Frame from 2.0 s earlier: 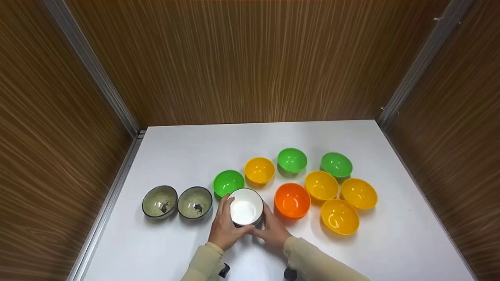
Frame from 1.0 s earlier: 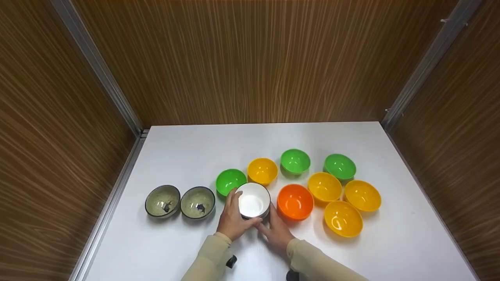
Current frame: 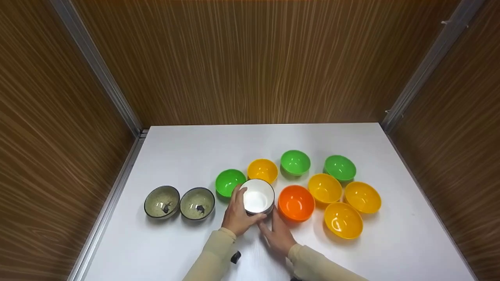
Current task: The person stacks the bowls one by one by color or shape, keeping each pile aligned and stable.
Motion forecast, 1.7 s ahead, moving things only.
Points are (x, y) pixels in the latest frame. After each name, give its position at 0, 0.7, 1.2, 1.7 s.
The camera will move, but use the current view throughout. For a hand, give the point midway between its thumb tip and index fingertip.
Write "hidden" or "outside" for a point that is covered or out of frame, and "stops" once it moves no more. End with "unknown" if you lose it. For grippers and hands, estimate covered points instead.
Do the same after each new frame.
left hand: (260, 199) (235, 199) (231, 200) unknown
right hand: (270, 210) (285, 229) (307, 171) unknown

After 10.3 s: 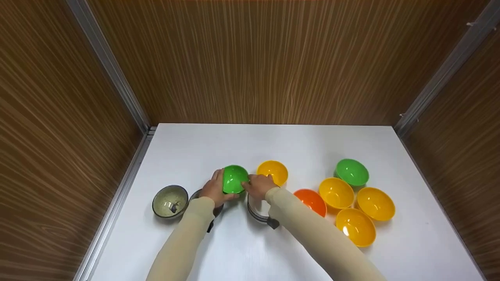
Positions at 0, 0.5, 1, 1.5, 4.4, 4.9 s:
right hand: (249, 179) (250, 180) (251, 181) (252, 177) (368, 182) unknown

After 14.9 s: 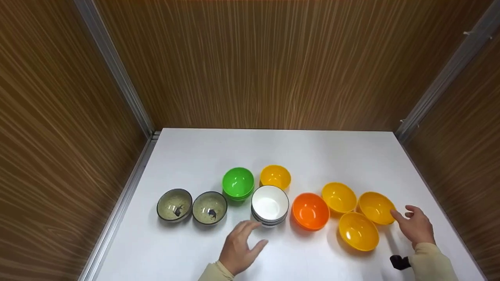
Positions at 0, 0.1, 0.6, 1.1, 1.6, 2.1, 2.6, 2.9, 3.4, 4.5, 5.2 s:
yellow plastic bowl: (377, 208) (377, 208) (377, 208) (380, 206) (383, 198) (375, 208) (367, 219) (363, 224) (357, 223) (344, 213) (343, 213)
yellow plastic bowl: (359, 232) (359, 232) (359, 232) (359, 232) (359, 232) (359, 232) (359, 232) (358, 242) (356, 240) (344, 229) (342, 229)
yellow plastic bowl: (339, 198) (339, 198) (339, 198) (339, 198) (339, 198) (339, 198) (339, 198) (339, 198) (336, 194) (332, 185) (332, 185)

